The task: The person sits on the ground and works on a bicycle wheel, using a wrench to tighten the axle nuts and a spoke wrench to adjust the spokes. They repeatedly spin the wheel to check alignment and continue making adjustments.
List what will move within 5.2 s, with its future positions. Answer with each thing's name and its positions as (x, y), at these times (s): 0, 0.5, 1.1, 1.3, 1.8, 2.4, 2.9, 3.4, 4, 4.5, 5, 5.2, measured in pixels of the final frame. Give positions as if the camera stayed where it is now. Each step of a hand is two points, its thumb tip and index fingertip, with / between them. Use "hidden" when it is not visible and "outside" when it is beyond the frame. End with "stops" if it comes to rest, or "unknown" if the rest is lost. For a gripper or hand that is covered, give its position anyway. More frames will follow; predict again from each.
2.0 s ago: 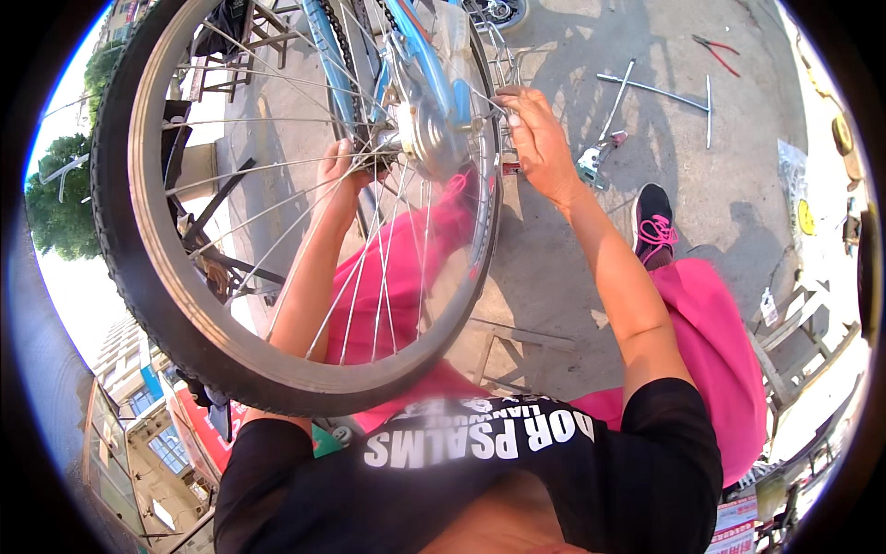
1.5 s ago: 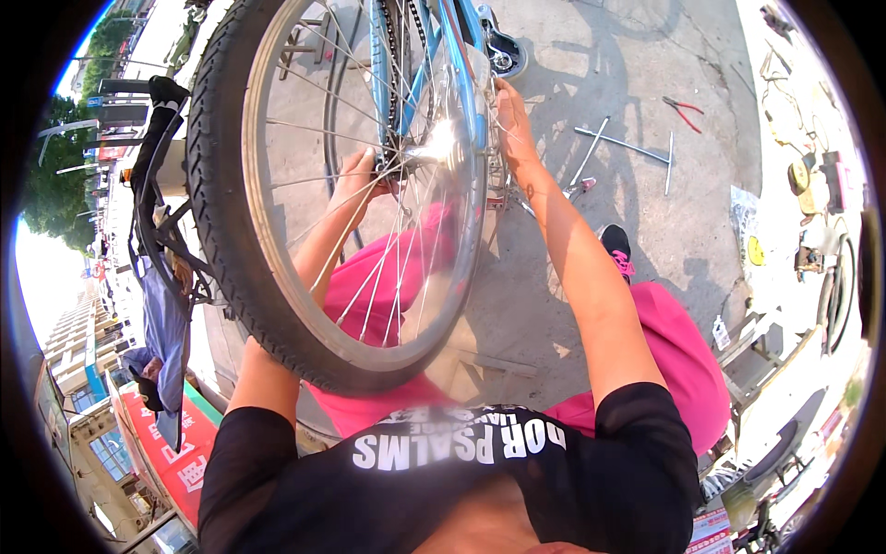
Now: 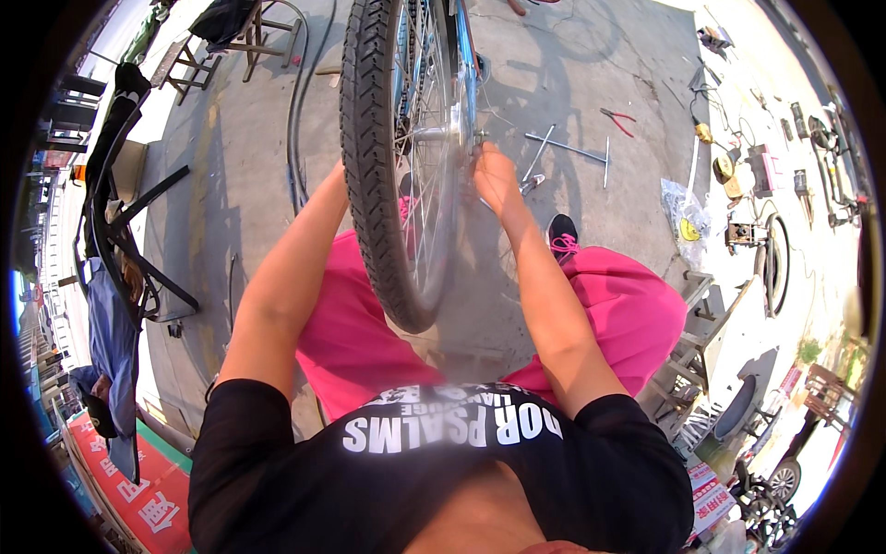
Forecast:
metal wire bicycle rack with thin stays: (473, 173) (494, 153) (486, 130) (471, 135) (444, 149) (416, 164) (421, 167) (416, 174) stops
left hand: (385, 119)/(390, 131) (379, 126)/(383, 135) (373, 125)/(378, 139) (365, 132)/(372, 143) (385, 127)/(391, 133) (397, 117)/(403, 120) (383, 117)/(404, 121) (374, 116)/(397, 126) (385, 114)/(402, 123) (383, 125)/(396, 128) (403, 135)/(402, 137) (405, 135)/(405, 136)
right hand: (477, 159)/(475, 157) (488, 236)/(484, 235) (504, 229)/(502, 231) (487, 209)/(483, 212) (505, 174)/(504, 173) (554, 225)/(553, 214) (532, 211)/(530, 199) (541, 213)/(538, 199) (546, 214)/(542, 202) (536, 210)/(533, 198) (529, 213)/(527, 199) (519, 204)/(518, 191)

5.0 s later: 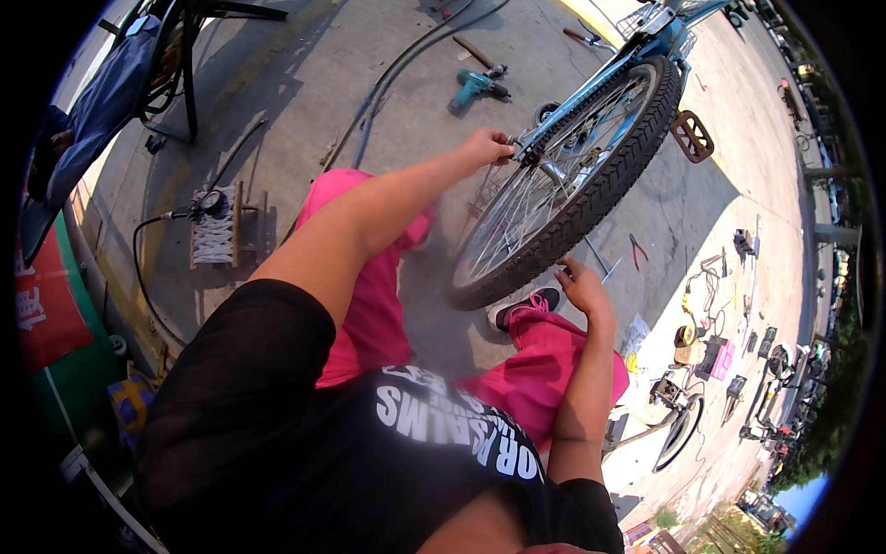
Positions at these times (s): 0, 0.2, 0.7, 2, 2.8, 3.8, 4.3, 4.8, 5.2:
bicycle rear wheel with black tire: (568, 177) (568, 177) (568, 189) (566, 182) (568, 190) (533, 182) (549, 195) (560, 185) (560, 184)
metal wire bicycle rack with thin stays: (491, 187) (497, 185) (489, 190) (487, 184) (487, 188) (459, 187) (481, 199) (482, 184) (483, 196)
left hand: (515, 148)/(510, 149) (517, 150)/(513, 150) (516, 148)/(514, 149) (501, 145)/(504, 138) (509, 137)/(513, 137) (507, 134)/(515, 128) (516, 141)/(522, 138) (511, 128)/(513, 125) (515, 140)/(520, 139)
right hand: (559, 274)/(562, 263) (561, 262)/(564, 253) (518, 291)/(522, 237) (490, 252)/(512, 226) (513, 294)/(495, 254) (507, 270)/(498, 238) (517, 293)/(506, 248) (519, 264)/(499, 234) (519, 289)/(500, 250)

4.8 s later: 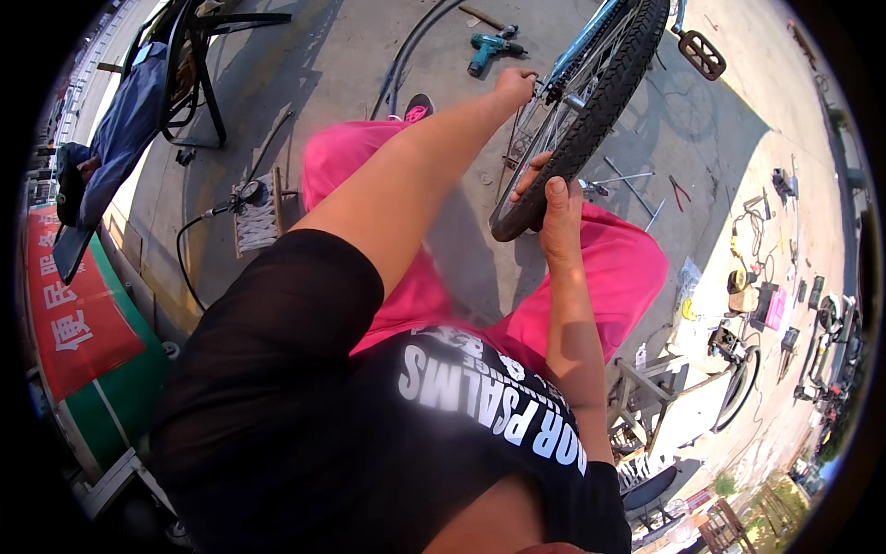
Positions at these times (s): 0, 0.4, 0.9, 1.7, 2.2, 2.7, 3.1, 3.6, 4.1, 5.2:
left hand: (534, 78)/(536, 77) (540, 88)/(545, 87) (540, 85)/(544, 87) (541, 100)/(537, 88) (540, 102)/(540, 103) (541, 105)/(543, 104) (539, 100)/(543, 103) (540, 101)/(540, 104) (540, 101)/(540, 107) (542, 110)/(537, 104)
right hand: (557, 180)/(536, 162) (560, 202)/(538, 177) (561, 201)/(539, 178) (567, 198)/(544, 181) (567, 207)/(543, 187) (563, 209)/(541, 193) (561, 209)/(540, 194) (559, 212)/(538, 196) (555, 217)/(537, 200) (554, 219)/(538, 200)

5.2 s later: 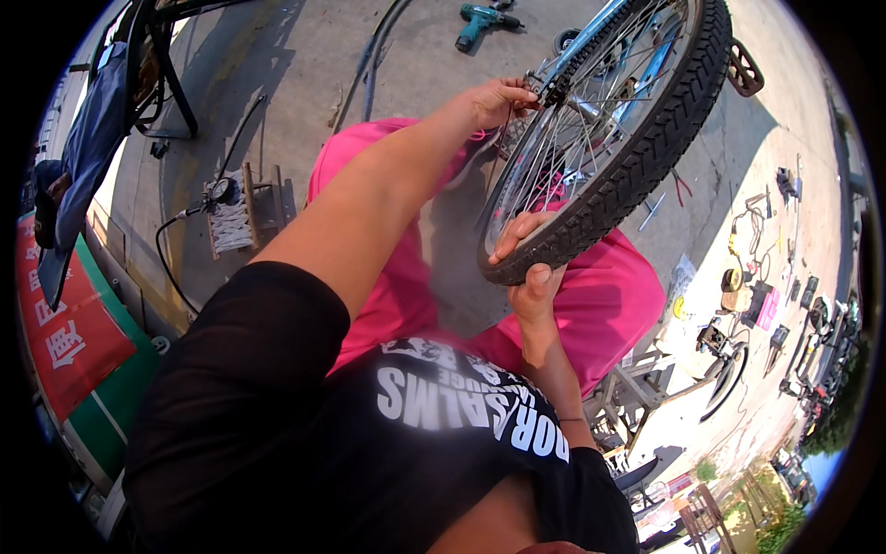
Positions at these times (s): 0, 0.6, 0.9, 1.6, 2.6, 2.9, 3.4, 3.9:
left hand: (534, 97)/(528, 90) (530, 88)/(527, 78) (522, 78)/(527, 68) (525, 79)/(534, 68) (527, 100)/(519, 95) (522, 104)/(515, 105) (522, 102)/(507, 113) (518, 108)/(517, 108)
right hand: (538, 271)/(523, 229) (541, 261)/(519, 221) (543, 264)/(524, 222) (536, 255)/(519, 228) (532, 256)/(523, 218) (547, 260)/(522, 217) (589, 246)/(539, 198) (570, 254)/(528, 203)

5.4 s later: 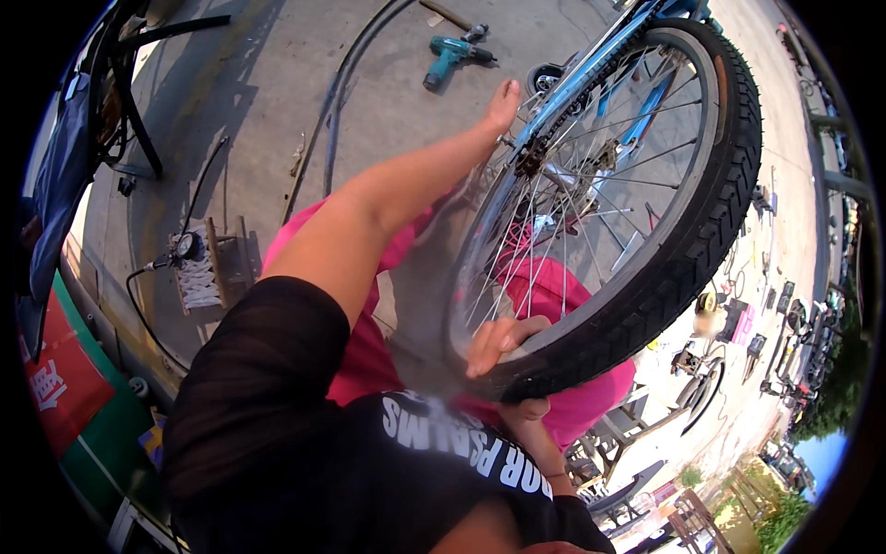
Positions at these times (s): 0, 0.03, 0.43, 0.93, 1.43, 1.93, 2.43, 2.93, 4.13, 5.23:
bicycle rear wheel with black tire: (609, 205) (611, 206) (611, 221) (614, 225) (618, 249) (598, 210) stops
metal wire bicycle rack with thin stays: (487, 173) (488, 171) (482, 184) hidden hidden hidden (487, 208) (488, 179) (494, 160) (486, 177)
small metal axle nut: hidden hidden hidden hidden hidden hidden hidden hidden (391, 135) (503, 133)
left hand: (519, 84)/(511, 82) (519, 85)/(511, 84) (497, 114)/(500, 129) (499, 128)/(505, 138) (498, 137)/(505, 149) (500, 133)/(507, 140) (501, 134)/(508, 140) (476, 121)/(474, 131) (405, 139)/(402, 139) (503, 125)/(498, 139)
right hand: (537, 418)/(504, 338) (537, 417)/(504, 337) (527, 399)/(502, 327) (522, 398)/(501, 331) (522, 393)/(488, 332) (533, 240)/(521, 224) (514, 209)/(492, 195) (494, 202)/(481, 190) (494, 211)/(482, 197) (485, 206)/(476, 191)

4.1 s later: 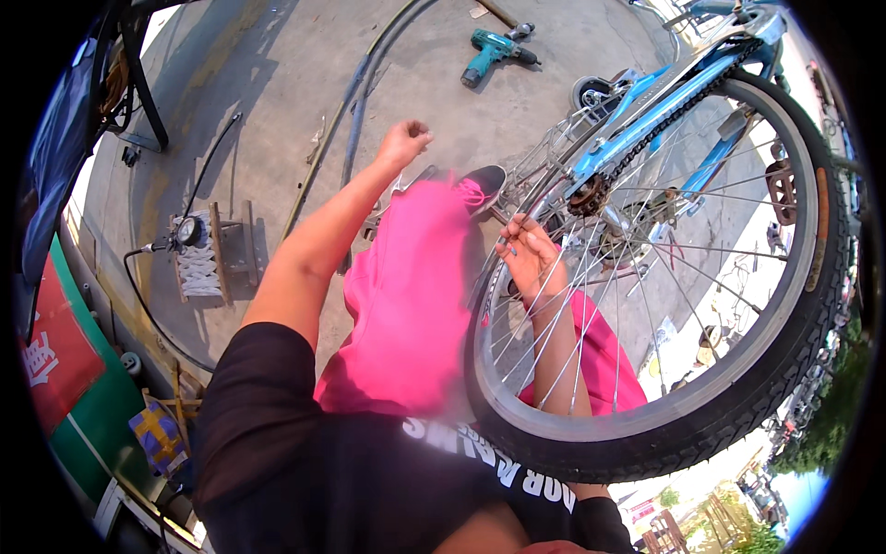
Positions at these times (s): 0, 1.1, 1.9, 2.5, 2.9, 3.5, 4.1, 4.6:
metal wire bicycle rack with thin stays: (537, 180) (524, 195) (526, 195) (527, 195) (524, 197) (531, 197) hidden hidden
small metal axle nut: (419, 132) (553, 153) (552, 158) (552, 162) (555, 159) (553, 159) stops
left hand: (434, 139)/(430, 137) (555, 145)/(546, 159) (537, 155)/(536, 151) (556, 154)/(537, 167) (561, 158)/(536, 173) (551, 162)/(545, 155) (530, 147)/(545, 144) (549, 145)/(534, 158)
right hand: (532, 237)/(519, 219) (519, 226)/(510, 208) (501, 212)/(494, 202) (520, 222)/(511, 207) (520, 226)/(511, 206) (518, 225)/(512, 207) (504, 214)/(495, 202) (518, 221)/(506, 204)

